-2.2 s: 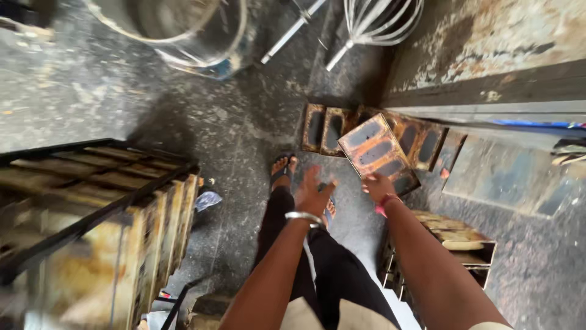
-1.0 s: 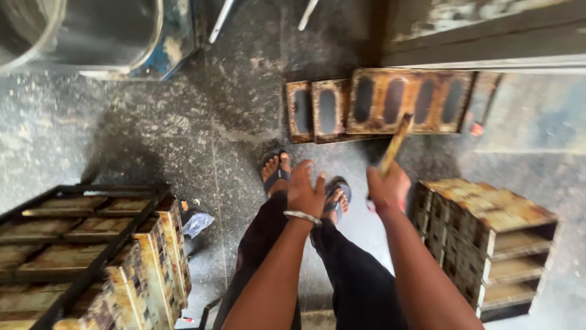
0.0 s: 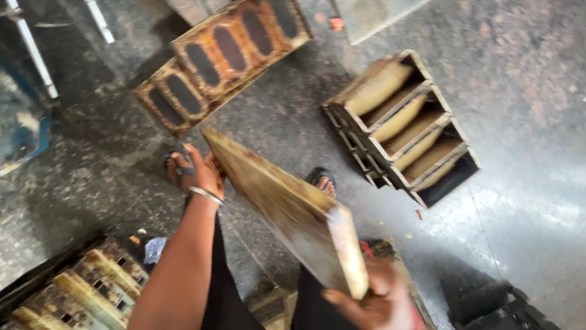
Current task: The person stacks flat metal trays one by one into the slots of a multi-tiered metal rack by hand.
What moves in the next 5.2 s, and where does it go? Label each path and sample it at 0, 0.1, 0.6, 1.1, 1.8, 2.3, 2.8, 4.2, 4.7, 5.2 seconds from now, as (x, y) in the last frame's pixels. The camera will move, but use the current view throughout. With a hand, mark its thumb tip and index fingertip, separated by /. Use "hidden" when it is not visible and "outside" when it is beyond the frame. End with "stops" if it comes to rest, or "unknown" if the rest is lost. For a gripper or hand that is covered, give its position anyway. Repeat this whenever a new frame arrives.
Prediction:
stained flat metal tray lid: (288, 209) (346, 221) (497, 221) (420, 137) (430, 124) (411, 138) (396, 140) outside outside outside
four-loaf bread tin with dough: (412, 128) (412, 128) (412, 128) (412, 128) (412, 128) (412, 128) (357, 88) outside outside hidden
left hand: (187, 149)/(228, 144) (238, 159)/(252, 153) (526, 213)/(499, 195) (389, 98)/(365, 82) (429, 40)/(402, 38) (406, 44)/(379, 41) (343, 153)/(360, 157) outside outside outside
right hand: (329, 295)/(337, 275) (416, 294)/(419, 273) (532, 256)/(497, 245) (434, 169)/(461, 193) (459, 98)/(454, 106) (445, 101)/(438, 118) (437, 108)/(433, 122) outside outside outside

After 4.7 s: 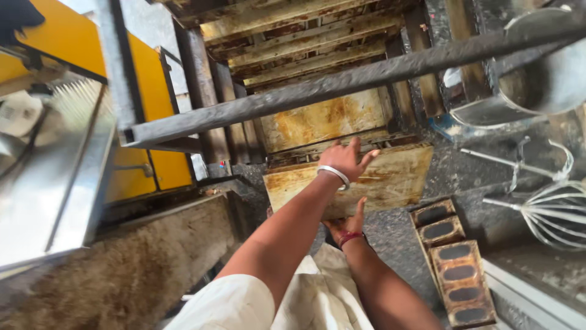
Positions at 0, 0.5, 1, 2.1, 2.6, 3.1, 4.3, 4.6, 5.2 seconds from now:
stained flat metal tray lid: (350, 185) (334, 169) (342, 162) (326, 107) stops
stained flat metal tray lid: (462, 284) (462, 284) (462, 284) (462, 284) (462, 284) (462, 284) (485, 285) (513, 312) outside
left hand: (377, 154)/(356, 142) (369, 138)/(357, 128) (332, 168)/(316, 147) (297, 199)/(287, 175) (366, 239)/(365, 213) (495, 278)/(498, 259) (486, 242)/(487, 233) (502, 253)/(508, 242) (489, 207)/(491, 186)
right hand: (370, 199)/(342, 196) (359, 186)/(334, 190) (378, 186)/(349, 192) (331, 182)/(333, 173) (408, 279)/(404, 272) (469, 298)/(460, 290) (476, 268)/(479, 267) outside outside

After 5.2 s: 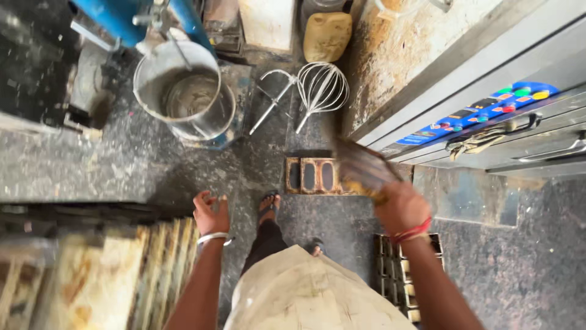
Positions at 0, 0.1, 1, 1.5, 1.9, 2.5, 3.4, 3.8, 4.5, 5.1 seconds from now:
stained flat metal tray lid: (364, 167) (347, 204) outside outside outside (427, 282) (417, 275) (441, 292) outside outside
four-loaf bread tin with dough: (417, 280) (417, 280) (417, 280) (417, 280) (417, 280) hidden hidden hidden hidden (120, 325)
left hand: (228, 200)/(211, 194) (240, 216)/(228, 214) (260, 296)/(254, 292) outside outside/(431, 314) (434, 259)/(426, 236) (393, 272)/(391, 278) (415, 283)/(410, 280) outside outside
right hand: (381, 193)/(386, 194) (372, 232)/(383, 230) outside outside outside (431, 323)/outside (448, 267)/(439, 282) (480, 297)/(460, 301) outside (215, 321)/(201, 326)

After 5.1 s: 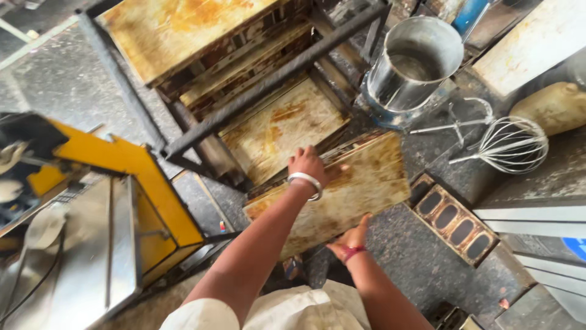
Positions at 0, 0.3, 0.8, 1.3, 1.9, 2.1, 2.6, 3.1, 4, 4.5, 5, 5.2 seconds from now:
stained flat metal tray lid: (330, 195) (314, 173) (314, 158) (289, 116) (285, 121) (285, 121) (285, 121) (285, 121) hidden hidden hidden hidden
yellow-stained flat metal tray lid: (456, 225) (456, 225) (456, 225) (456, 225) (456, 225) (456, 225) (456, 225) (456, 225) (455, 227) (460, 226) (534, 232) outside
four-loaf bread tin with dough: (330, 154) (311, 135) hidden hidden hidden hidden hidden hidden hidden hidden hidden hidden
left hand: (346, 170)/(316, 167) (328, 137)/(304, 147) (318, 112)/(296, 124) (312, 113)/(293, 100) (317, 154)/(310, 139) (333, 168)/(328, 153) (403, 199)/(395, 183) (482, 217)/(475, 196) (459, 187)/(453, 181) (449, 172)/(449, 169) (494, 166)/(497, 156) (501, 119)/(507, 106)
right hand: (371, 214)/(338, 213) (356, 184)/(326, 191) (352, 169)/(321, 186) (324, 125)/(299, 140) (350, 183)/(348, 180) (391, 216)/(390, 214) (483, 254)/(479, 237) (540, 247)/(517, 236) (422, 206)/(425, 209) (432, 203)/(432, 206) (584, 239)/outside outside

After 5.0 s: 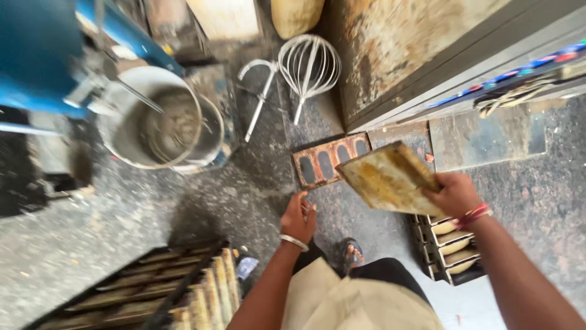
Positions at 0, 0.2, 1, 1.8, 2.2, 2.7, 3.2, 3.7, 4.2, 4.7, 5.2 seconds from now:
yellow-stained flat metal tray lid: (392, 180) (431, 146) outside (515, 312) (472, 265) (462, 238) (463, 239) (458, 235) (458, 234) (444, 235) (512, 274)
left hand: (314, 207)/(305, 193) (266, 198)/(256, 180) (437, 231)/(456, 243) (526, 258)/(497, 255) (476, 225)/(457, 216) (461, 221)/(444, 199) (455, 223)/(435, 201) (452, 225)/(435, 199) (441, 233)/(423, 236) (426, 239)/(424, 244) (496, 255)/(481, 260)
right hand: (422, 191)/(429, 187) (456, 172)/(474, 173) outside outside (502, 309)/(480, 300) (459, 275)/(462, 281) (482, 267)/(490, 286) (482, 257)/(478, 279) (484, 245)/(486, 242) (465, 231)/(459, 233) (535, 282)/(524, 291)

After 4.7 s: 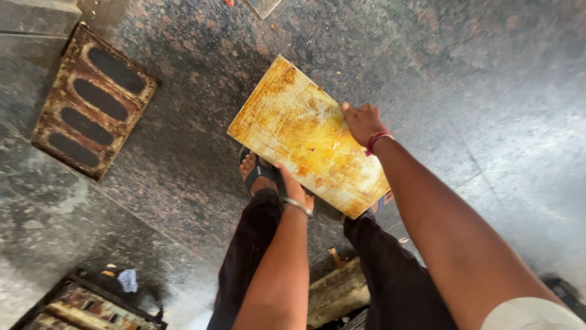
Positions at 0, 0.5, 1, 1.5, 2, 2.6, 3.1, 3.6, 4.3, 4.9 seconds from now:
yellow-stained flat metal tray lid: (311, 139) (369, 216) outside outside outside outside outside outside stops
left hand: (277, 168)/(298, 164) (283, 238)/(306, 220) outside outside outside outside outside outside outside outside
right hand: (344, 114)/(345, 116) (439, 218)/(430, 229) outside outside outside outside outside outside outside outside

